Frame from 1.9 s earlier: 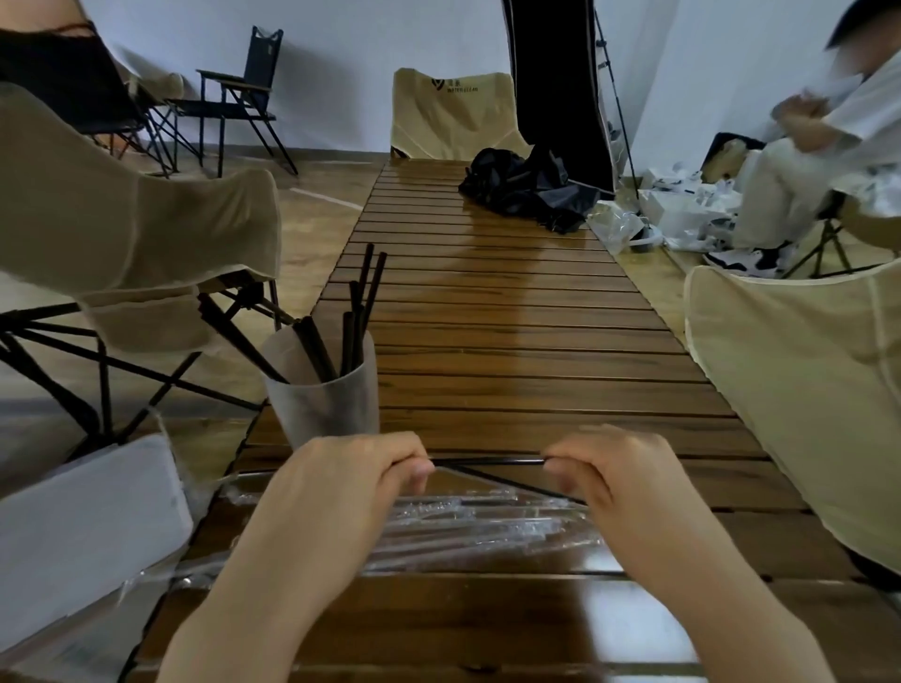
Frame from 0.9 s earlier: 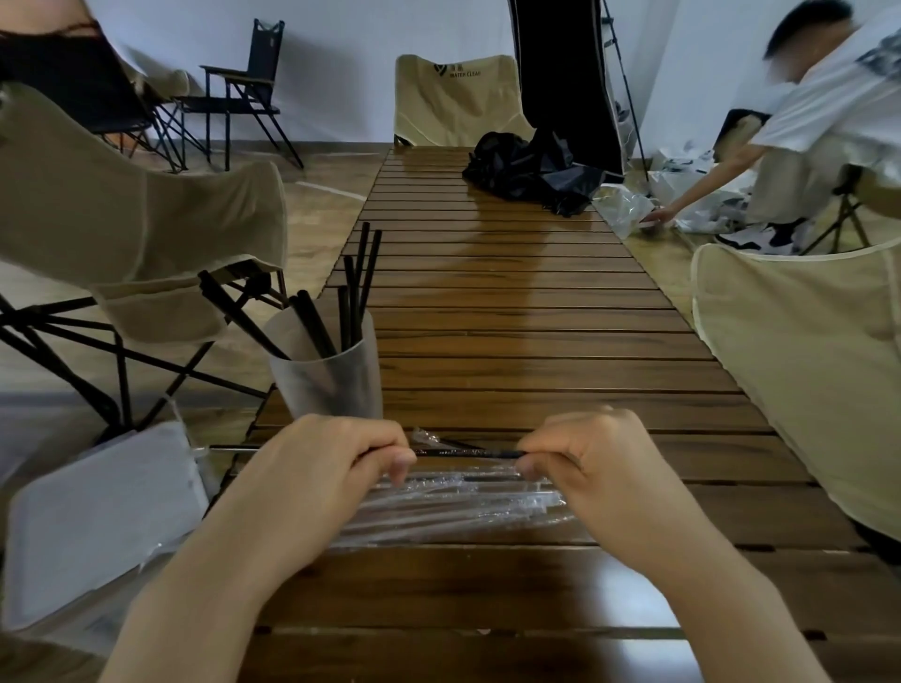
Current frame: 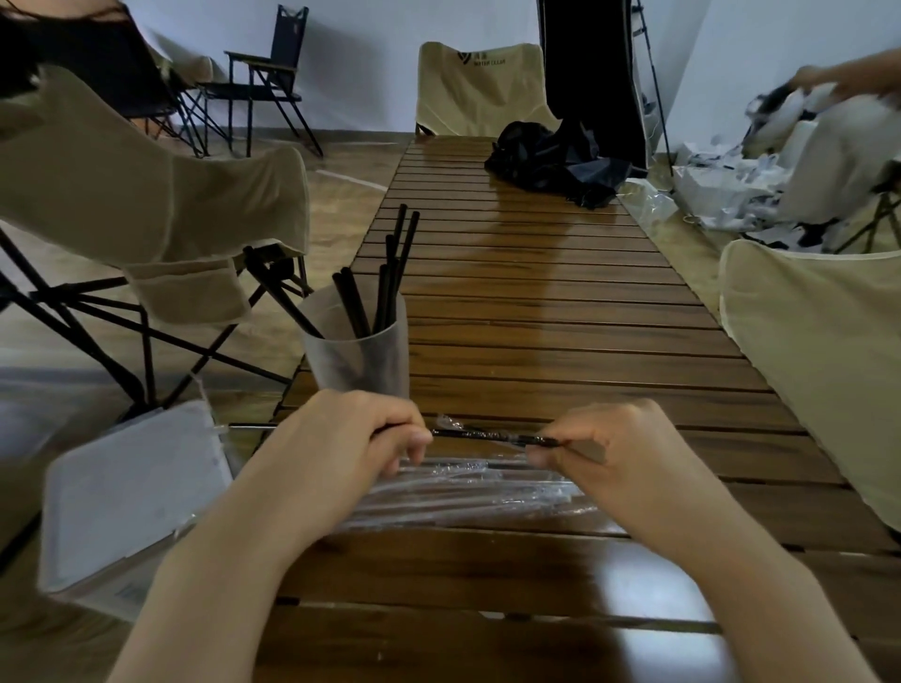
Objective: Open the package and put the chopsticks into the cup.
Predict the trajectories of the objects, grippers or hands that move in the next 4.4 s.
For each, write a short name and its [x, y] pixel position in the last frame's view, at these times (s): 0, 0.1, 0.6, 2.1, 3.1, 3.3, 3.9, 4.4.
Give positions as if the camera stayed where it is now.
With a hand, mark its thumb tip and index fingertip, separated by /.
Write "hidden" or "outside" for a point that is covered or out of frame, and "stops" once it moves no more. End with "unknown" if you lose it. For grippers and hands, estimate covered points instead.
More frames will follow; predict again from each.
black straw-like chopstick: [439, 432] [443, 433] [459, 451] [438, 441] [431, 425] [462, 442] [520, 442] [573, 394]
clear plastic wrapper: [438, 432] [441, 433] [455, 451] [432, 444] [384, 425] [359, 439] [316, 436] [250, 442]
left hand: [436, 423]/[422, 464] [439, 425]/[425, 465] [458, 432]/[438, 472] [433, 432]/[426, 467] [375, 415]/[379, 428] [417, 434]/[424, 443] [430, 418]/[448, 418] [407, 417]/[413, 423]
right hand: [525, 449]/[528, 467] [522, 450]/[526, 476] [503, 461]/[509, 485] [523, 457]/[535, 489] [569, 448]/[562, 456] [528, 448]/[514, 447] [534, 446]/[512, 436] [594, 410]/[595, 403]

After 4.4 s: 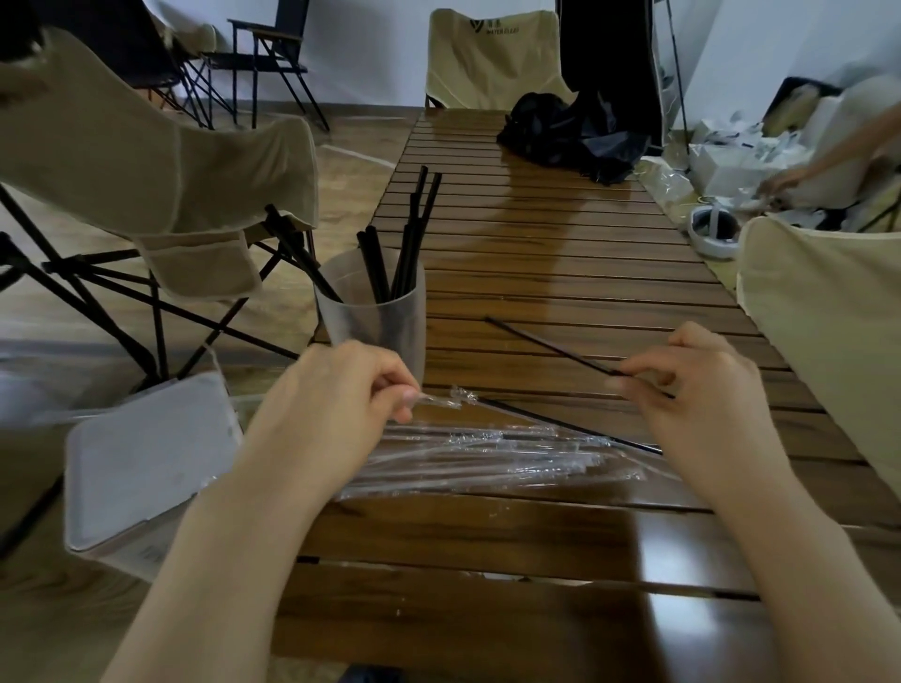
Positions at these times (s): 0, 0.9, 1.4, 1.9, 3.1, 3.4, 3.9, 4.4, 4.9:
black straw-like chopstick: [591, 365] [407, 232] [349, 261] hidden hidden hidden hidden hidden hidden
clear plastic wrapper: [275, 400] [412, 529] stops
black straw-like chopstick: [591, 432] [591, 432] [583, 435] [581, 441] [540, 408] [534, 411] [500, 418] [462, 411] [454, 413]
clear plastic wrapper: [591, 432] [591, 432] [583, 435] [581, 441] [534, 405] [534, 411] [500, 418] [462, 411] [454, 413]
left hand: [425, 384]/[430, 389] [396, 200]/[402, 197] [345, 230]/[336, 223] [381, 254]/[333, 191] [486, 370]/[460, 306] [476, 391]/[479, 404] [452, 408]/[456, 434] [397, 396]/[401, 431] [416, 404]/[421, 435]
right hand: [612, 380]/[613, 373] [548, 379]/[552, 382] [574, 437]/[562, 418] [575, 434]/[574, 430] [537, 417]/[527, 428] [537, 430]/[548, 443] [553, 412]/[578, 453] [562, 416]/[559, 444] [524, 423]/[523, 448]

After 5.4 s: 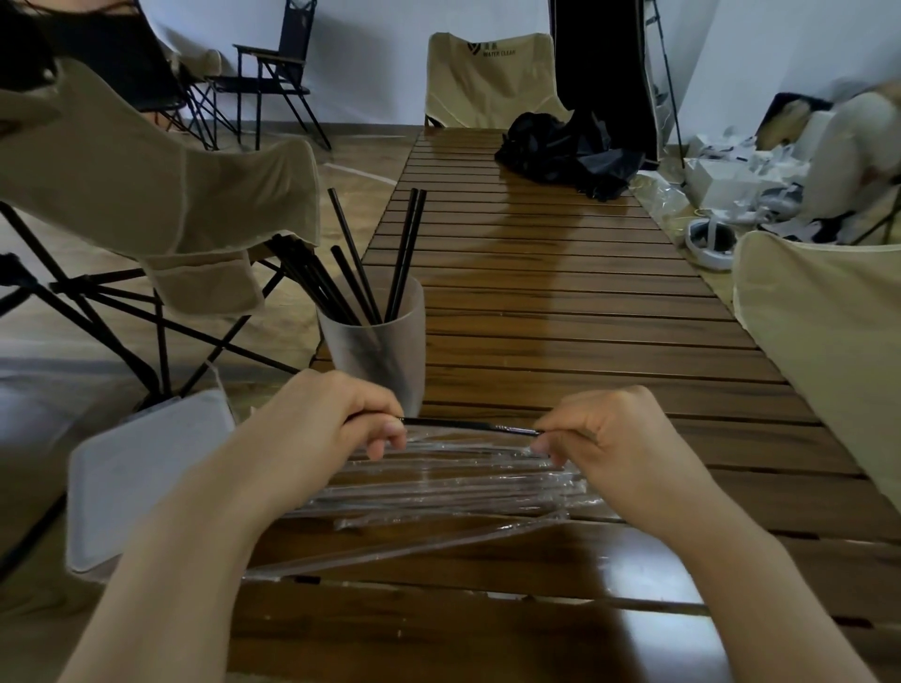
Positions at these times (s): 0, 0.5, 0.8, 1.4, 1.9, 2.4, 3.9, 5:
black straw-like chopstick: [436, 423] [414, 419] [442, 437] [408, 439] [414, 442] [413, 445] [437, 441] [471, 431]
clear plastic wrapper: [436, 423] [412, 421] [443, 437] [401, 439] [406, 442] [403, 445] [434, 442] [454, 430]
left hand: [404, 408]/[410, 439] [388, 410]/[396, 439] [451, 433]/[455, 458] [475, 429]/[477, 462] [474, 440]/[475, 470] [475, 443]/[473, 471] [437, 435]/[440, 461] [458, 415]/[452, 434]
right hand: [532, 434]/[523, 453] [531, 430]/[530, 456] [499, 440]/[493, 461] [521, 433]/[508, 454] [516, 452]/[507, 481] [515, 460]/[523, 488] [525, 442]/[525, 469] [573, 427]/[580, 461]

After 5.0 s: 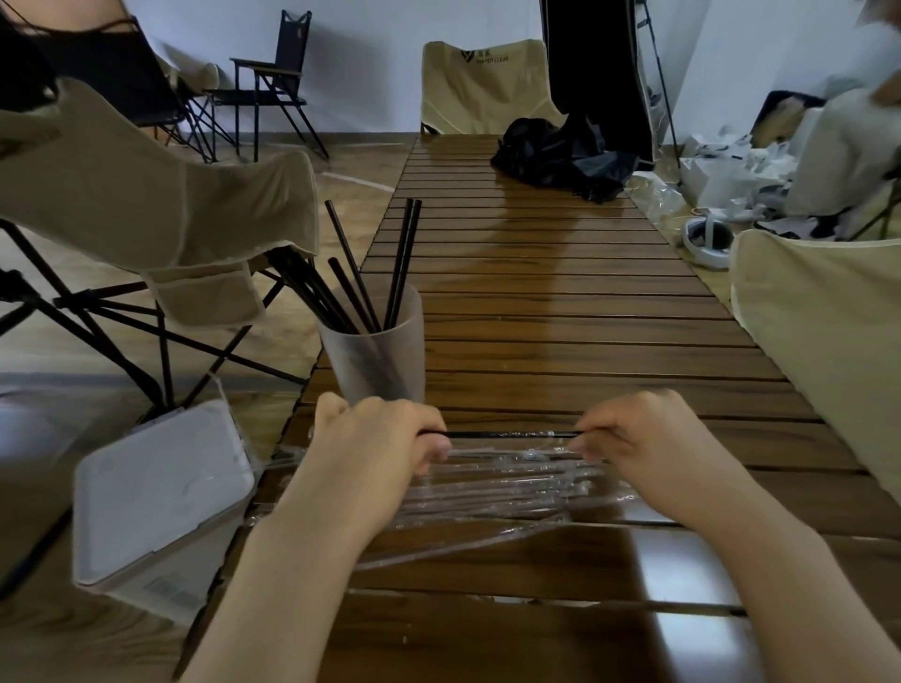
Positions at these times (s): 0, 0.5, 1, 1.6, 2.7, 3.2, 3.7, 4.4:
black straw-like chopstick: [472, 435] [478, 434] [508, 430] [552, 420] [502, 372] [378, 260] [307, 258] hidden
clear plastic wrapper: [453, 435] [420, 433] [381, 428] [306, 408] [374, 512] [374, 512] [374, 512] hidden
left hand: [458, 420]/[453, 438] [441, 425]/[434, 444] [421, 418]/[420, 451] [421, 433]/[428, 447] [483, 352]/[482, 346] [371, 234]/[394, 238] [308, 208]/[323, 202] [384, 326]/[265, 218]
right hand: [573, 429]/[580, 462] [560, 436]/[558, 450] [560, 432]/[552, 451] [581, 420]/[559, 424] [523, 402]/[520, 402] [524, 403]/[519, 381] [516, 429]/[510, 431] [374, 385]/[401, 265]

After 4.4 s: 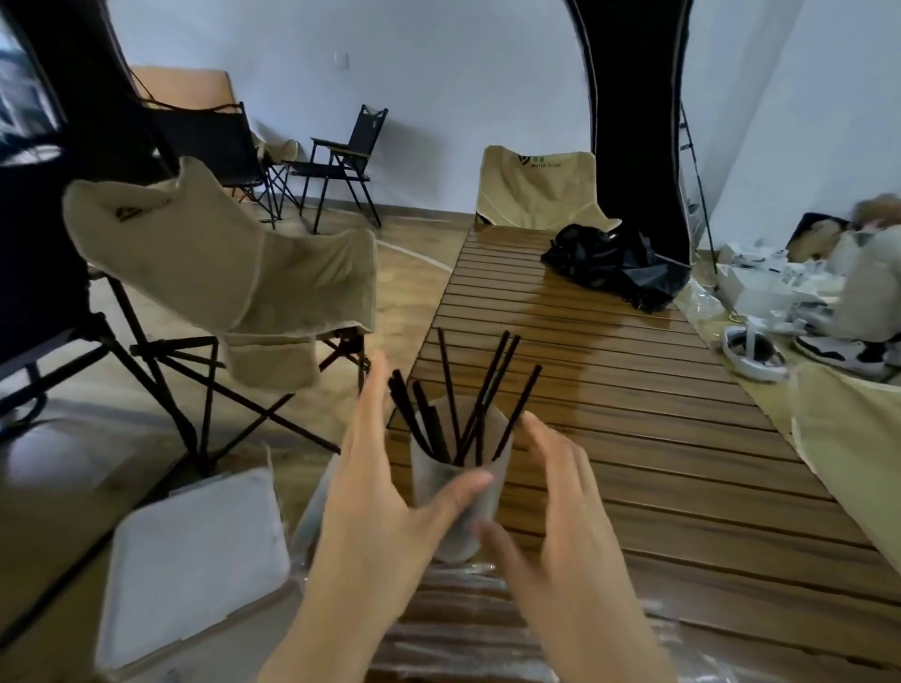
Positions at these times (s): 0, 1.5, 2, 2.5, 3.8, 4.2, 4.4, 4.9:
bunch of black straw-like chopsticks: [458, 430] [471, 463] [458, 470] [482, 479] [522, 476] stops
left hand: [497, 477]/[393, 352] [498, 452]/[489, 391] [512, 485]/[473, 387] [499, 489]/[491, 443] [533, 484]/[529, 453] [546, 490]/[537, 459] [545, 489]/[536, 461] [546, 492]/[545, 462]
right hand: [467, 524]/[510, 409] [494, 494]/[504, 425] [472, 530]/[481, 411] [500, 502]/[472, 450] [532, 489]/[511, 465] [533, 497]/[513, 461] [538, 488]/[513, 466] [514, 510]/[520, 476]

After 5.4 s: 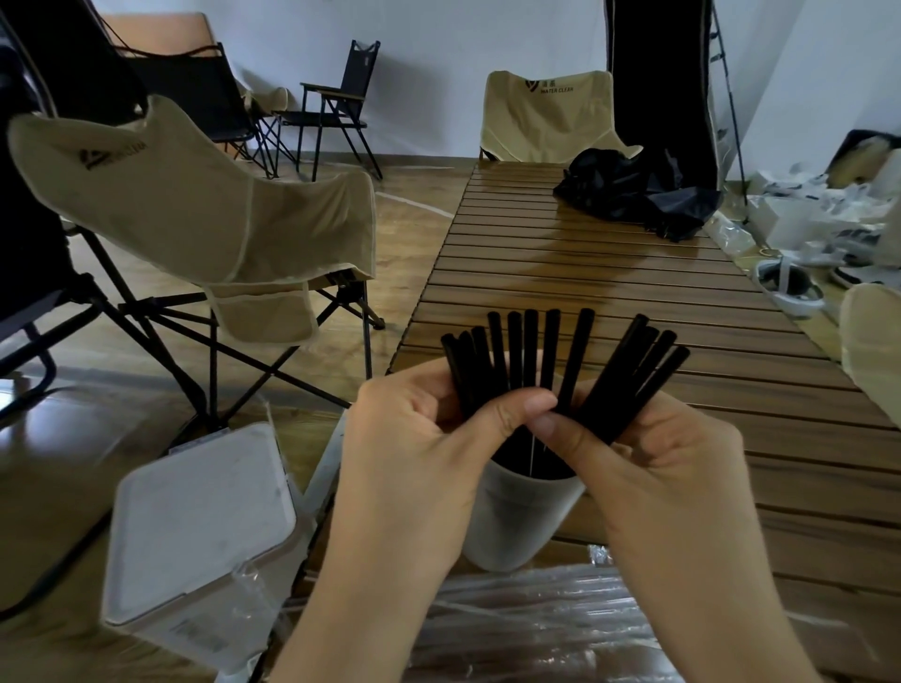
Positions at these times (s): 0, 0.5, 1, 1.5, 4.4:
bunch of black straw-like chopsticks: [542, 394] [564, 397] [561, 397] [566, 401] [556, 428]
left hand: [554, 397]/[553, 360] [527, 406]/[532, 352] [535, 403]/[533, 369] [547, 418]/[546, 378] unknown
right hand: [543, 419]/[533, 373] [552, 408]/[556, 386] [546, 423]/[537, 377] [512, 431]/[518, 387] unknown

